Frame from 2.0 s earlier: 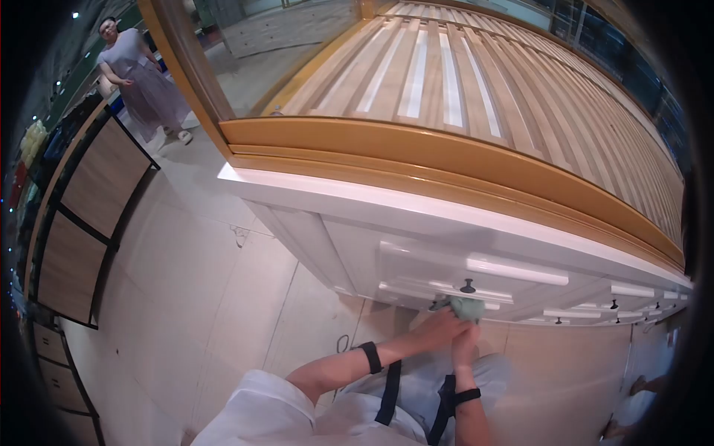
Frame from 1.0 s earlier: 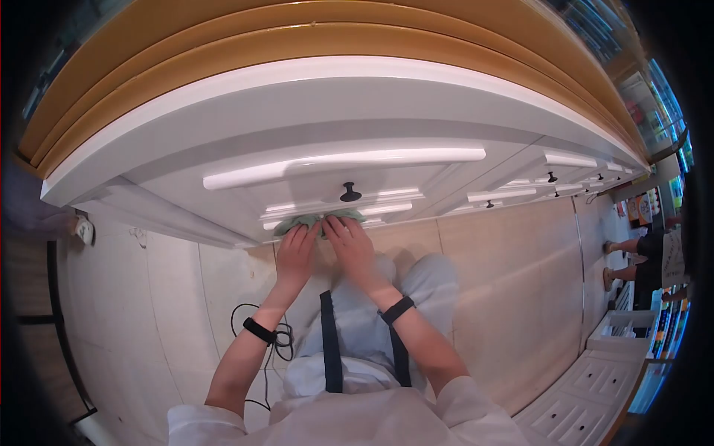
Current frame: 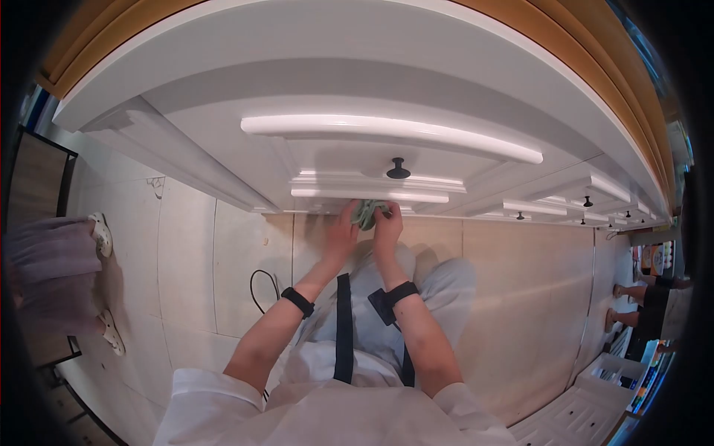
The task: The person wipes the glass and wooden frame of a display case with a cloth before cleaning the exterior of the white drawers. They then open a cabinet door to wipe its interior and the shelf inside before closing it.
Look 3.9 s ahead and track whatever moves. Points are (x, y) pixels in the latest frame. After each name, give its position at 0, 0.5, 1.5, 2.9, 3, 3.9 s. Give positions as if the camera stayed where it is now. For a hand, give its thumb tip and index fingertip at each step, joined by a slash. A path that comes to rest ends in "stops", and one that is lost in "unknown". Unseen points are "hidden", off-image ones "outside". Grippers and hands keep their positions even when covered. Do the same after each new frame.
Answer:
green cloth: (369, 213) (365, 227) (360, 215) (181, 159) (190, 124) (227, 167)
left hand: (353, 222)/(351, 201) (355, 239)/(353, 224) (363, 210)/(350, 208) (145, 195)/(112, 166) (189, 145)/(161, 104) (210, 170)/(179, 127)
right hand: (377, 209)/(381, 204) (369, 237)/(362, 232) (409, 261)/(400, 259) (263, 191)/(247, 150) (240, 196)/(216, 163) unknown

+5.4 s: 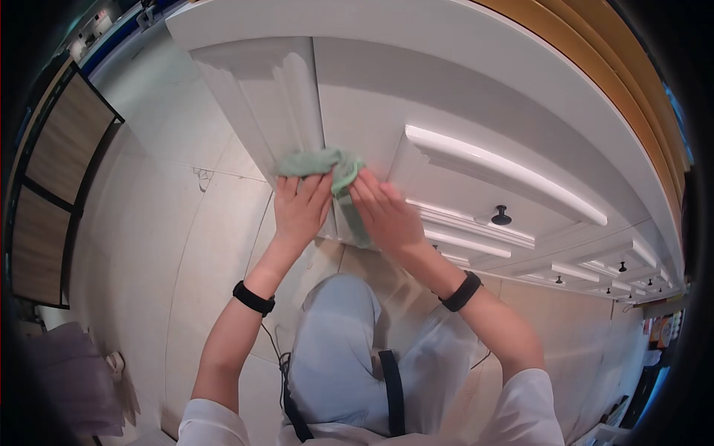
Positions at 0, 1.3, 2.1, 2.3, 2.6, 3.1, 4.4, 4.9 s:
green cloth: (331, 173) (281, 104) (332, 236) (317, 214) (359, 89) (551, 176) (640, 238) (643, 256)
left hand: (328, 191)/(330, 169) (334, 126)/(280, 91) (332, 246)/(326, 234) (327, 222)/(308, 211) (364, 120)/(364, 64) (533, 203)/(569, 183) (626, 244)/(638, 233) (633, 265)/(643, 256)
right hand: (365, 204)/(352, 178) (402, 266)/(395, 256) (510, 308)/(508, 303) (517, 304)/(517, 298) (521, 297)/(522, 291) (562, 302)/(566, 296) (640, 250)/(647, 243) (639, 265)/(645, 258)

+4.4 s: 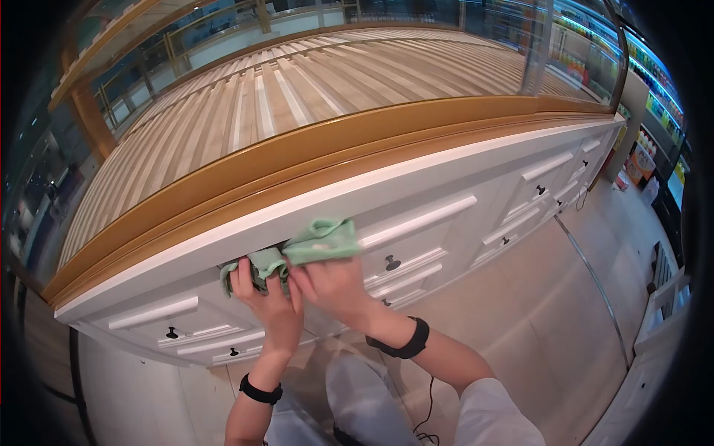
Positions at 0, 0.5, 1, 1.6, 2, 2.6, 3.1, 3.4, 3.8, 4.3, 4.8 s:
green cloth: (292, 254) (376, 241) (416, 231) (433, 223) (432, 208) (459, 223) (473, 209) (461, 233) (469, 215) (430, 268) (356, 296)
left hand: (287, 275)/(267, 262) (355, 270)/(352, 252) (370, 268)/(378, 249) (378, 264)/(388, 236) (408, 254)/(405, 228) (428, 271)/(446, 245) (263, 315)/(266, 291) (277, 308)/(279, 285) (216, 343)/(207, 324) (234, 348)/(229, 331) (240, 352)/(238, 339)
right hand: (289, 273)/(292, 256) (371, 260)/(373, 244) (433, 229)/(437, 218) (452, 214)/(459, 204) (435, 210)/(446, 200) (472, 204)/(473, 206) (449, 211)/(464, 196) (439, 231)/(455, 217) (456, 211)/(470, 198) (424, 269)/(433, 258) (336, 307)/(337, 300)

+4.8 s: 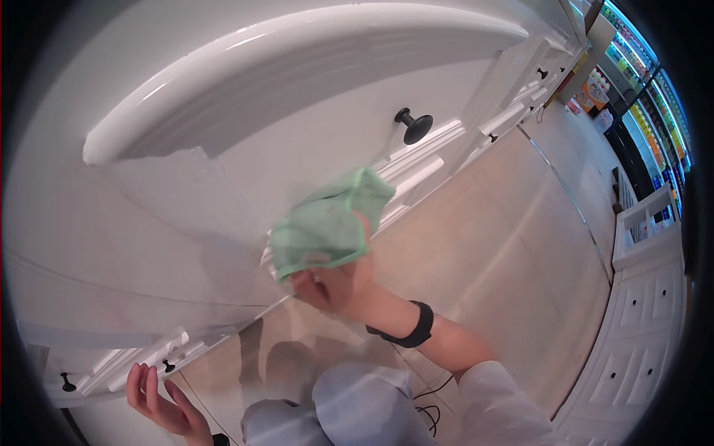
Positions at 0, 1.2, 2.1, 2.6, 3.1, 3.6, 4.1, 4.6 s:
green cloth: (329, 226) (332, 272) (368, 239) (417, 206) (415, 199) (292, 286) (375, 265) (356, 250)
left hand: (161, 386)/(145, 368) (167, 401)/(158, 387) (177, 385)/(171, 370) (176, 392)/(171, 378) (179, 394)/(174, 379) (182, 401)/(175, 389) (195, 390)/(193, 378) (195, 390)/(194, 378)
right hand: (291, 261)/(290, 247) (302, 247)/(313, 219) (373, 225)/(381, 206) (429, 188)/(432, 182) (428, 168)/(419, 166) (285, 270)/(294, 258) (375, 250)/(379, 239) (380, 220)/(370, 220)

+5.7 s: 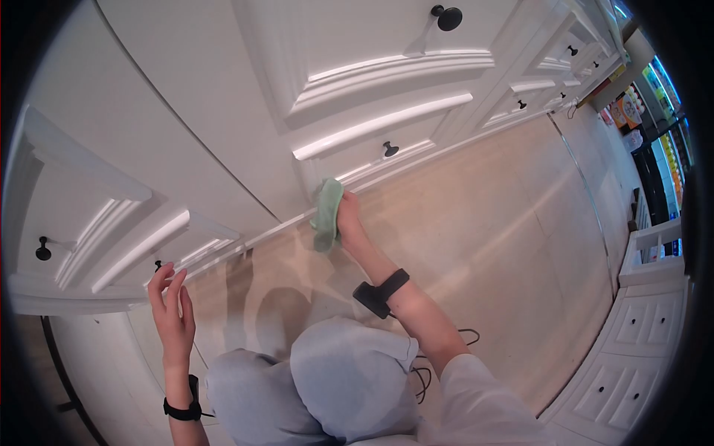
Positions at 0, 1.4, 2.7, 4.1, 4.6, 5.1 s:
green cloth: (327, 212) (330, 207) (429, 151) (361, 189) (275, 219) (241, 273)
right hand: (329, 193)/(319, 197) (325, 218)/(325, 208) (425, 148)/(430, 152) (377, 173)/(384, 167) (268, 219)/(278, 209) (249, 284)/(236, 272)

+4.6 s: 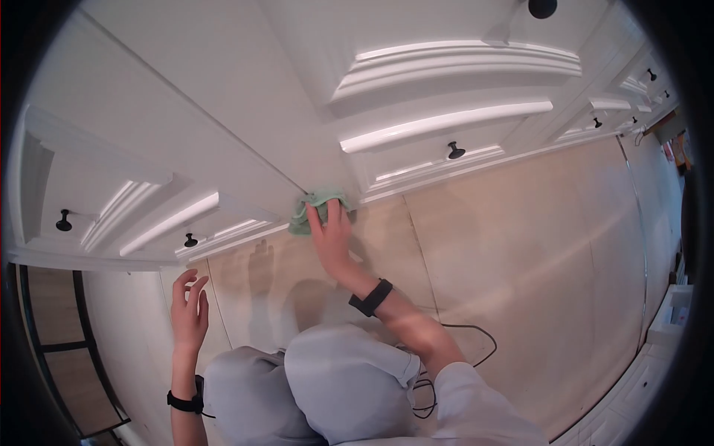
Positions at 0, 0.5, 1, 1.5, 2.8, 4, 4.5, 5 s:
green cloth: (317, 210) (269, 263) (236, 282) (232, 301) (384, 265) hidden hidden hidden
white cabinet door with two black knobs: (121, 212) (121, 212) (121, 212) (121, 212) (133, 202) hidden hidden hidden
left hand: (201, 294)/(205, 279) (261, 309)/(262, 277) (224, 287)/(232, 284) (221, 303)/(227, 299) (191, 244)/(195, 241) unknown
right hand: (309, 208)/(321, 199) (276, 275)/(264, 261) (243, 285)/(241, 275) (225, 283)/(232, 283) (352, 237)/(364, 246) unknown

